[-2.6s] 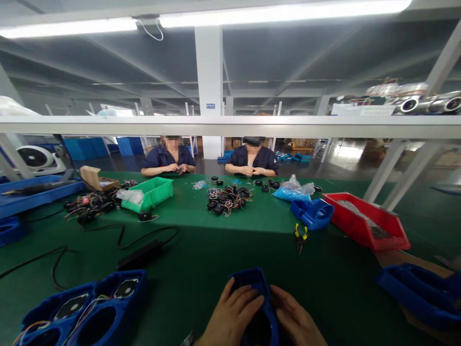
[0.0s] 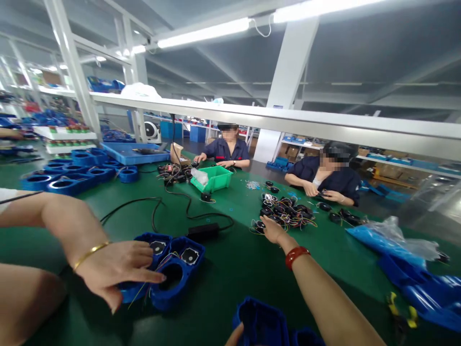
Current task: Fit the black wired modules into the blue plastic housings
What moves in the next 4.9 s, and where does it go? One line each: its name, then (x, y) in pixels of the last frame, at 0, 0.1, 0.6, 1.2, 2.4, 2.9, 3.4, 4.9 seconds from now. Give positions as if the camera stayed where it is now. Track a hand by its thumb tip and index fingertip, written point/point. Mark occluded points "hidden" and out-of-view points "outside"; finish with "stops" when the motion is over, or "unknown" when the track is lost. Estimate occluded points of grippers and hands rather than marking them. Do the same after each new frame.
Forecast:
blue plastic housing: (261, 325) (261, 325) (261, 325) (261, 325) (256, 312) (259, 323) (165, 296) (150, 261)
blue plastic housing: (308, 338) (308, 338) (308, 338) (308, 338) (308, 338) (308, 338) (308, 338) (272, 316)
blue plastic housing: outside outside outside outside outside outside outside (329, 331)
black wired module: (259, 227) (260, 227) (264, 249) (275, 318) (265, 317) (265, 317) (175, 274) (163, 246)
left hand: outside/(211, 320) (134, 326)/(169, 291) (262, 274)/(253, 253) (246, 338)/outside (270, 345)/(282, 322) outside/(285, 330) (153, 339)/(185, 278) (264, 273)/(268, 273)
right hand: (259, 229)/(259, 221) (259, 230)/(259, 224) (272, 260)/(265, 242) (282, 336)/(273, 305) outside/(260, 330) unknown

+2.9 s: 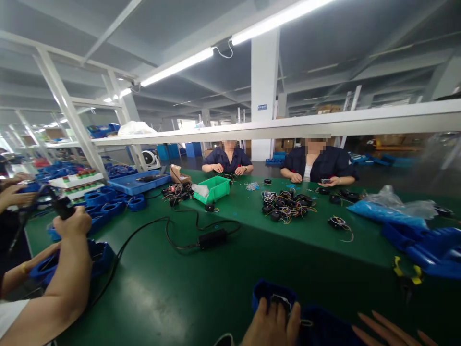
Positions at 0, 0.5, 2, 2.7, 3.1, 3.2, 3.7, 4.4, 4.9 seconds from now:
blue plastic housing: (274, 308) (187, 299) (169, 274) stops
blue plastic housing: (326, 329) (326, 329) (280, 292) (279, 281) (281, 304) (284, 318) outside stops
blue plastic housing: outside outside (325, 295) (342, 333) stops
black wired module: (278, 302) (192, 279) (177, 258) stops
black wired module: (336, 223) (336, 223) (336, 223) (335, 221) (345, 243) (349, 258) (329, 254) (301, 279) (298, 311)
left hand: (291, 336)/(295, 307) (182, 334)/(200, 280) (265, 261)/(271, 261) (269, 265)/(272, 264) (275, 273)/(278, 279) (280, 281)/(282, 283) (332, 276)/(312, 240) (305, 291)/(293, 263) (272, 332)/outside

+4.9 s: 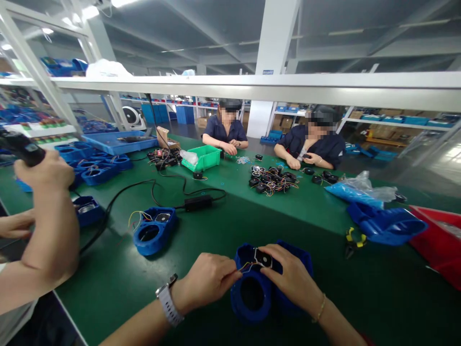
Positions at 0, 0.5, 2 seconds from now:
black wired module: (265, 259) (256, 261) (258, 267)
left hand: (240, 273)/(230, 282) (248, 297)/(246, 298) (281, 345)/(276, 272)
right hand: (265, 267)/(259, 251) (265, 269)/(257, 255) (281, 280)/(274, 266)

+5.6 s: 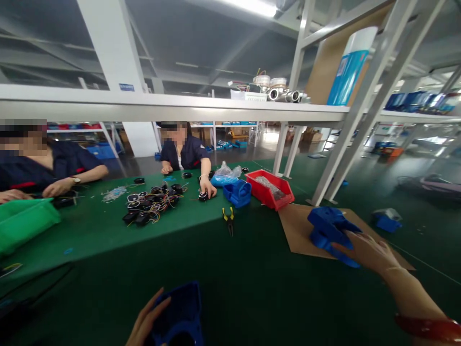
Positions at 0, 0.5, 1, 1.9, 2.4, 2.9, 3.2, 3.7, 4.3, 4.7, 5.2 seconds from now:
blue plastic housing: hidden (177, 334) (174, 338) outside outside outside outside outside outside outside outside
blue plastic housing: (333, 226) (245, 280) (222, 293) (192, 328) (150, 340) hidden hidden hidden hidden hidden hidden
blue plastic housing: (337, 250) (337, 250) (337, 250) (231, 260) (227, 320) stops
black wired module: (203, 196) (203, 196) (203, 196) (203, 196) (203, 196) (168, 232) (88, 287) outside outside outside outside
right hand: (332, 235)/(338, 229) (250, 307)/(254, 301) (297, 270)/(295, 251) (235, 283)/(240, 275) (198, 219)/(204, 213) (164, 240)/(160, 232) (88, 301)/(84, 288) outside outside (170, 345)/(156, 325) outside

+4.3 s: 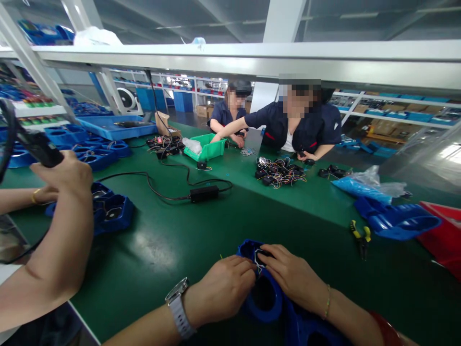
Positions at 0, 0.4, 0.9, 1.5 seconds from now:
blue plastic housing: (260, 284) (260, 275) (193, 242) (188, 237)
black wired module: (263, 258) (262, 253) (199, 226) (196, 222)
left hand: (253, 283)/(256, 285) (280, 328)/(273, 262) (195, 261)/(202, 230) (252, 250)/(249, 231)
right hand: (268, 266)/(257, 257) (319, 299)/(302, 272) outside/(320, 319) (270, 322)/(263, 279)

